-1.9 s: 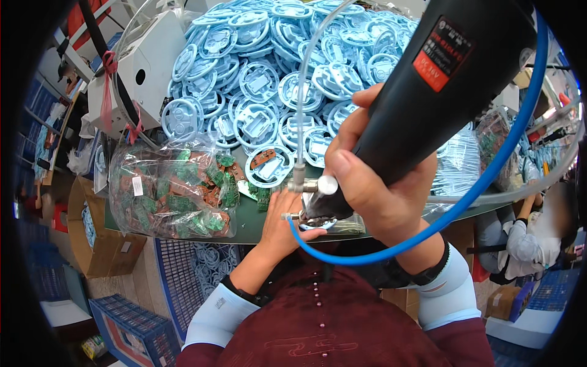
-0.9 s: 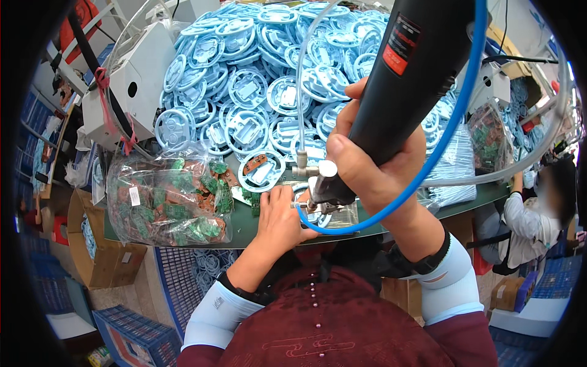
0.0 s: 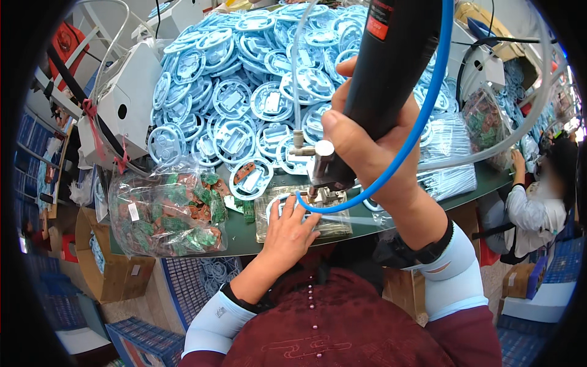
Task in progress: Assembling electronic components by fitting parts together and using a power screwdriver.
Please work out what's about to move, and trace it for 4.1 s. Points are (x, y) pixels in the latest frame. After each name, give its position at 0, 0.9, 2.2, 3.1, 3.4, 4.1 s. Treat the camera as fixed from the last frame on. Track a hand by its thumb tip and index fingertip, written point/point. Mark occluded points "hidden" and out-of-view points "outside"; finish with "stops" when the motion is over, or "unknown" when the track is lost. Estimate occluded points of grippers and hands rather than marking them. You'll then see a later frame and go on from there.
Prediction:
black power screwdriver: (381, 78) (338, 55) (354, 49) stops
light blue wheel housing half: (250, 178) (250, 178) (246, 172) (319, 204) (319, 203) (304, 208)
small brown circuit board: (243, 172) (243, 172) hidden (272, 222) (270, 225) (265, 224)
left hand: (315, 235)/(320, 212) (305, 239)/(308, 208) (234, 236)/(231, 225) (269, 238)/(276, 228) (266, 238)/(270, 227) (266, 231)/(264, 223)
right hand: (323, 119)/(338, 66) (323, 106)/(343, 63) (271, 188)/(269, 185) (345, 222)/(335, 210) (346, 217)/(334, 204) (327, 234)/(318, 218)

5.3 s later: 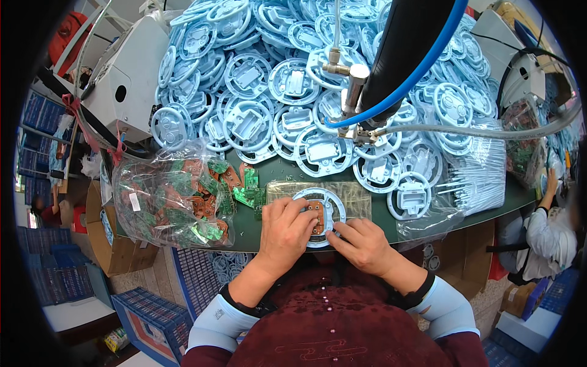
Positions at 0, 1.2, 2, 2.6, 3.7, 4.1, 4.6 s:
black power screwdriver: (404, 50) (404, 50) (404, 50) (404, 50) (404, 50) (456, 54) (523, 71)
thin light blue plastic rod: hidden (444, 186) (342, 217) (353, 214) (369, 211) stops
left hand: (312, 223)/(315, 215) (313, 251)/(308, 218) (324, 248)/(309, 215) (328, 248)/(313, 215) (327, 248)/(314, 214) (329, 246)/(315, 213) (322, 218)/(312, 215)
right hand: (340, 247)/(331, 234) (453, 190)/(453, 187) (351, 221)/(346, 213) (357, 219)/(353, 210) (402, 100)/(437, 64) (378, 49)/outside (505, 56)/outside

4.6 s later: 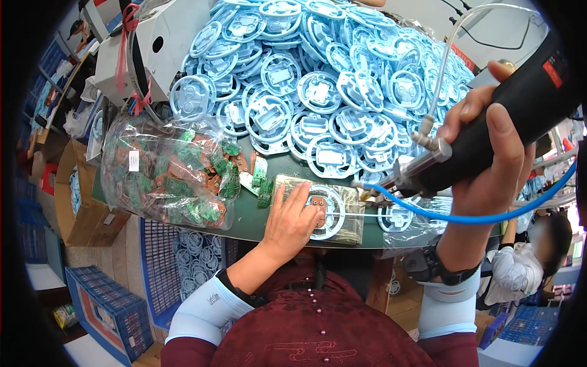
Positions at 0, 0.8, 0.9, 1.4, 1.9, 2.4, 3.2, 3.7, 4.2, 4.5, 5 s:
black power screwdriver: (504, 119) (440, 119) (437, 116) (464, 98) (416, 92) (407, 96) (454, 159) (448, 135) (449, 144) (485, 131) (444, 66)
left hand: (320, 215)/(311, 211) (316, 216)/(309, 210) (316, 216)/(309, 210) (296, 197)/(290, 184) (307, 243)/(311, 223) (308, 240)/(311, 221) (311, 235)/(310, 217) (318, 238)/(317, 208) (316, 235)/(317, 210) (316, 235)/(315, 211) (300, 194)/(299, 183)
right hand: (496, 107)/(482, 63) (394, 125)/(410, 81) (391, 123)/(407, 84) (419, 101)/(432, 58) (370, 95)/(388, 60) (362, 101)/(387, 66) (379, 165)/(408, 119) (401, 140)/(424, 88) (386, 152)/(410, 111) (417, 147)/(444, 101) (442, 117)/(477, 98)

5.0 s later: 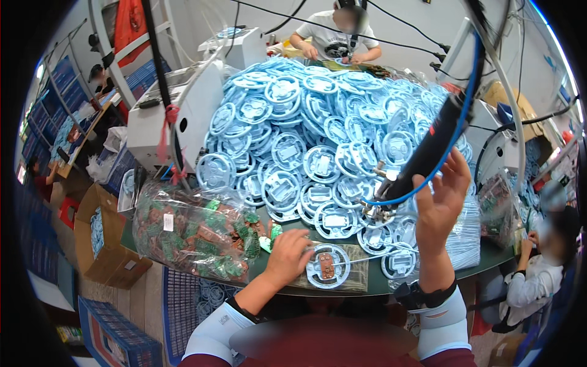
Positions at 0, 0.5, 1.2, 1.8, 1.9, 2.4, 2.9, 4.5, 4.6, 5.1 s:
thin light blue plastic rod: (369, 258) (369, 258) (371, 258) (369, 258) (368, 257) (373, 257) (358, 250) (367, 254) stops
light blue wheel front cover: hidden hidden (376, 188) (386, 167) (388, 164) (442, 190) (412, 246) (325, 271) stops
light blue wheel housing half: (336, 220) (329, 220) (295, 223) stops
left hand: (312, 254)/(310, 244) (298, 225)/(306, 219) (310, 275)/(302, 253) (311, 275)/(302, 252) (311, 275)/(302, 252) (316, 270)/(313, 262) (308, 277)/(308, 265) (305, 272)/(316, 264) (306, 272)/(315, 264) (311, 274)/(314, 269)
right hand: (416, 179)/(447, 153) (418, 246)/(422, 242) (386, 199)/(391, 190) (368, 169)/(368, 153) (396, 170)/(398, 155) (458, 183)/(461, 180) (434, 262)/(439, 252) (328, 299)/(325, 250) (328, 299)/(324, 250) (326, 299)/(322, 255)

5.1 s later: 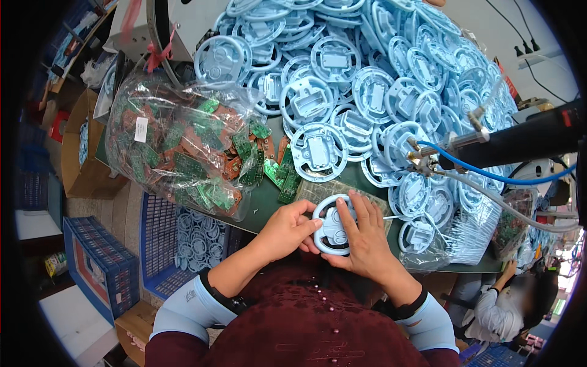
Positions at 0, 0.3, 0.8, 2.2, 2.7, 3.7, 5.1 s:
black power screwdriver: (518, 142) (518, 142) (518, 142) (518, 142) (534, 144) (504, 152) (512, 158)
thin light blue plastic rod: (390, 217) (393, 218) (396, 219) (384, 217) (386, 232) (381, 233) (373, 227)
left hand: (319, 223)/(322, 216) (312, 217)/(320, 212) (318, 225)/(322, 212) (321, 218)/(323, 210) (308, 234)/(321, 222) (321, 246)/(329, 218) (338, 241)/(345, 205)
right hand: (328, 256)/(340, 202) (332, 261)/(348, 203) (333, 255)/(349, 200) (363, 243)/(392, 203) (488, 127)/(519, 94) (427, 149)/(458, 120) (453, 156)/(486, 131)

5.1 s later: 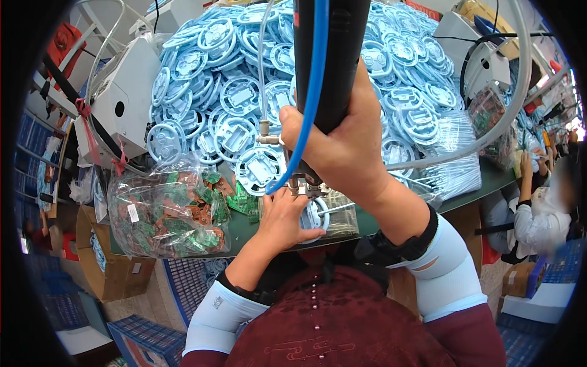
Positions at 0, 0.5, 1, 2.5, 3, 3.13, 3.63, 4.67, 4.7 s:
black power screwdriver: (326, 73) (343, 77) (256, 98) (293, 111) (332, 79) (332, 78) (309, 81) (339, 87) (340, 87)
light blue wheel housing half: (307, 217) (304, 218) (304, 218) (303, 216) (307, 203) (306, 203) (306, 208) (298, 207) (298, 207)
left hand: (319, 233)/(308, 200) (314, 244)/(286, 192) (314, 242)/(280, 198) (311, 230)/(295, 193) (321, 227)/(309, 193) (320, 225)/(308, 196) (317, 230)/(307, 199) (316, 231)/(324, 211) (316, 231)/(324, 211)
right hand: (284, 115)/(308, 73) (267, 98)/(289, 27) (217, 152)/(231, 98) (260, 183)/(278, 131) (290, 131)/(323, 80) (291, 127)/(323, 77) (284, 138)/(312, 84) (299, 121)/(324, 81) (299, 122)/(324, 81)

